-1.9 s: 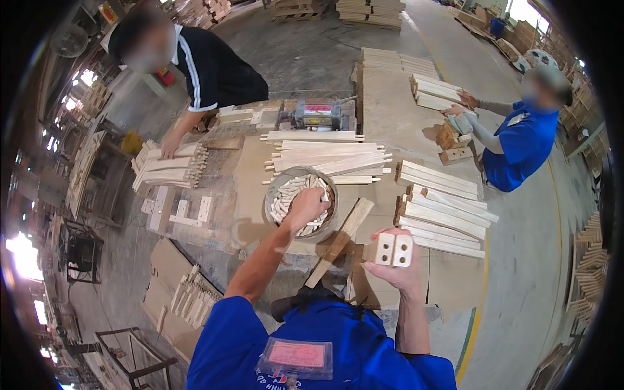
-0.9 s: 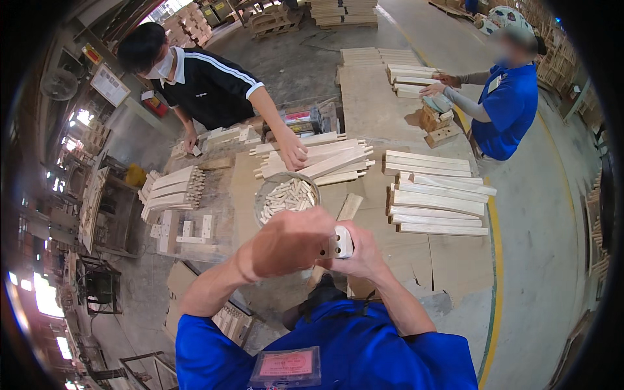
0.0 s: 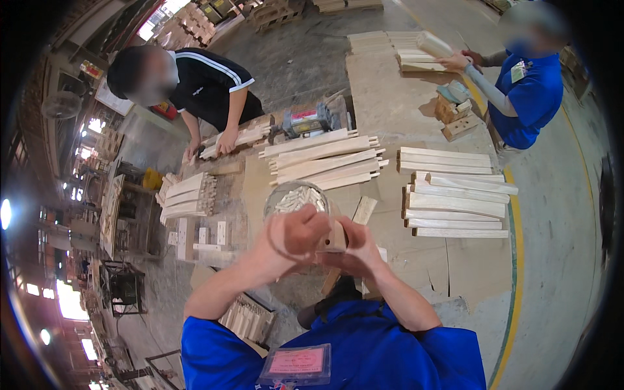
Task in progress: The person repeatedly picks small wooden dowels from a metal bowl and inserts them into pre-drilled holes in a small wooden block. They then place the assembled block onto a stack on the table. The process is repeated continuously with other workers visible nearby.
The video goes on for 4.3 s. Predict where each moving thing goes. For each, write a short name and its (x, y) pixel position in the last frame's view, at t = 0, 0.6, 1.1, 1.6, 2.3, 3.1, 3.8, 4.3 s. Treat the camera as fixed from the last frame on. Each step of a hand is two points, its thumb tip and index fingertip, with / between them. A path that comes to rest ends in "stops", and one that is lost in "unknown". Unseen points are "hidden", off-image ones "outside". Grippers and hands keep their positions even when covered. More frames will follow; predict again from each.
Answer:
pair of drilled wooden rails: (333, 238) (372, 225) (356, 244) (355, 243) (359, 229) (337, 238) (372, 223) (347, 232)
small wooden dowel: hidden (381, 202) (362, 227) (353, 233) (367, 212) (332, 227) (384, 208) (343, 220)
small wooden dowel: hidden hidden (331, 235) (339, 225) (348, 214) (321, 222) (368, 199) (333, 213)
small wooden dowel: hidden hidden hidden hidden hidden (301, 243) (359, 211) (327, 226)
left hand: (316, 241)/(322, 230) (283, 198)/(290, 196) (329, 240)/(334, 232) (333, 246)/(329, 241) (312, 216)/(310, 216) (310, 241)/(307, 234) (313, 220)/(310, 219) (310, 240)/(311, 235)
right hand: (318, 259)/(325, 225) (351, 243)/(364, 210) (338, 264)/(352, 231) (335, 265)/(347, 231) (339, 250)/(354, 217) (319, 253)/(339, 222) (347, 232)/(371, 208) (325, 245)/(349, 216)

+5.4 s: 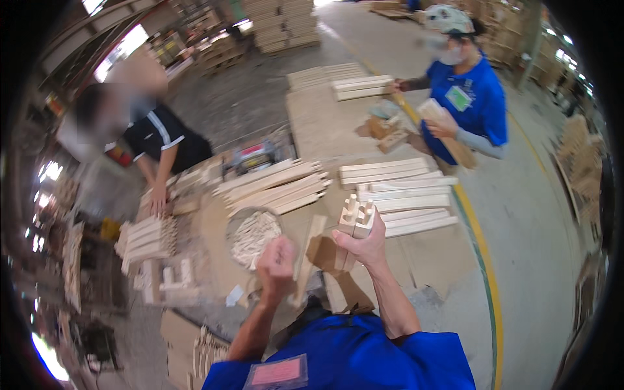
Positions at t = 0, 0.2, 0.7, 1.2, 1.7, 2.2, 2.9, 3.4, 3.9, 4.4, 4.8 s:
pair of drilled wooden rails: (352, 232) (395, 237) (406, 249) (386, 256) (370, 244) (281, 180) (264, 176) stops
pair of drilled wooden rails: (419, 222) (419, 222) (419, 222) (419, 222) (419, 222) (419, 222) (419, 222) (406, 226) (362, 235) (329, 257) (311, 257)
flat wooden striking stick: (309, 258) (308, 253) (191, 228) (343, 245) (300, 246) (306, 289) (310, 260) (309, 254) (306, 259) stops
small wooden dowel: (370, 206) (417, 209) (416, 224) hidden hidden hidden hidden hidden hidden hidden hidden
small wooden dowel: (353, 201) (401, 202) (401, 220) hidden hidden hidden hidden hidden hidden hidden hidden
small wooden dowel: (347, 208) (391, 213) (396, 229) hidden hidden hidden hidden hidden hidden hidden hidden
small wooden dowel: (362, 213) (414, 219) (410, 232) hidden hidden hidden hidden hidden hidden hidden hidden
small wooden dowel: hidden hidden hidden hidden hidden hidden hidden hidden hidden (264, 234) (303, 247)
left hand: (290, 248)/(287, 242) (316, 280)/(301, 262) (273, 281)/(265, 263) (294, 281)/(286, 264) (297, 287)/(284, 274) (300, 307)/(291, 300) (308, 284)/(296, 267) (317, 289)/(309, 277) (254, 249)/(254, 248) (264, 237)/(263, 231) (300, 248)/(300, 242)
right hand: (335, 233)/(350, 210) (377, 237)/(392, 212) (387, 250)/(403, 225) (365, 262)/(381, 235) (357, 246)/(373, 221) (288, 190)/(279, 174) (359, 215)/(352, 202) (389, 233)/(384, 223) (348, 265)/(357, 228) (320, 274)/(327, 237) (306, 273)/(306, 241)

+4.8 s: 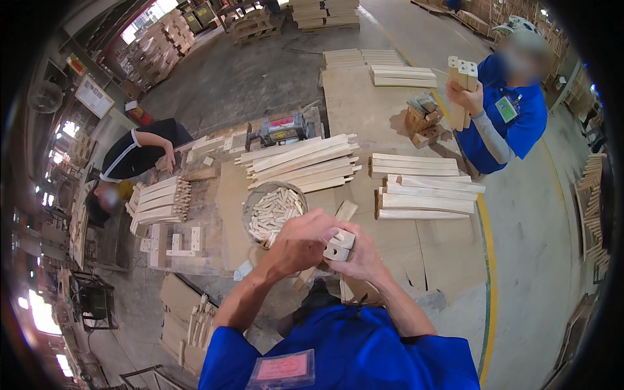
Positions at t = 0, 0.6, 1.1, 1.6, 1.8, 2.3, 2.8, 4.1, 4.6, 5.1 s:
pair of drilled wooden rails: (339, 246) (356, 252) (353, 242) (341, 241) (337, 241) (340, 245) (342, 243) (339, 241) (354, 245) (351, 240)
small wooden dowel: (336, 235) (350, 233) (359, 232) (344, 230) (339, 230) (346, 233) (353, 236) (338, 227) (356, 235) (354, 228)
small wooden dowel: hidden hidden hidden (320, 219) (321, 216) (331, 223) (340, 228) hidden (346, 232) (345, 225)
small wooden dowel: hidden hidden hidden hidden hidden hidden hidden (323, 242) (340, 246) (341, 240)
left hand: (332, 236)/(334, 229) (343, 248)/(351, 234) (288, 219)/(284, 219) (315, 219)/(315, 208) (327, 223)/(325, 213) (327, 231)/(330, 219) (284, 196)/(283, 193) (322, 242)/(319, 241) (287, 205)/(287, 201) (266, 207)/(265, 205)
right hand: (330, 262)/(337, 228) (335, 259)/(345, 227) (343, 258)/(351, 224) (333, 260)/(341, 226) (330, 259)/(337, 225) (329, 259)/(334, 226) (332, 259)/(339, 223) (326, 255)/(337, 219) (333, 258)/(351, 227) (334, 252)/(352, 220)

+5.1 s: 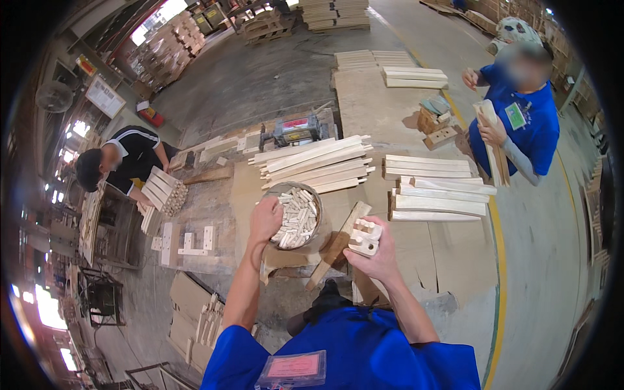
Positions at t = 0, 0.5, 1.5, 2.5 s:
pair of drilled wooden rails: (365, 239) (343, 231) (340, 238) (451, 262)
small wooden dowel: (368, 227) (342, 215) hidden (469, 228)
small wooden dowel: (359, 224) (333, 212) hidden (461, 224)
small wooden dowel: (355, 239) (329, 223) hidden (452, 235)
small wooden dowel: hidden (328, 233) hidden (463, 242)
left hand: (279, 207)/(278, 204) (326, 232)/(332, 217) (320, 249)/(330, 242) (340, 261)/(333, 244)
right hand: (347, 251)/(366, 219) (330, 243)/(346, 210) (326, 250)/(337, 218) (433, 259)/(454, 230)

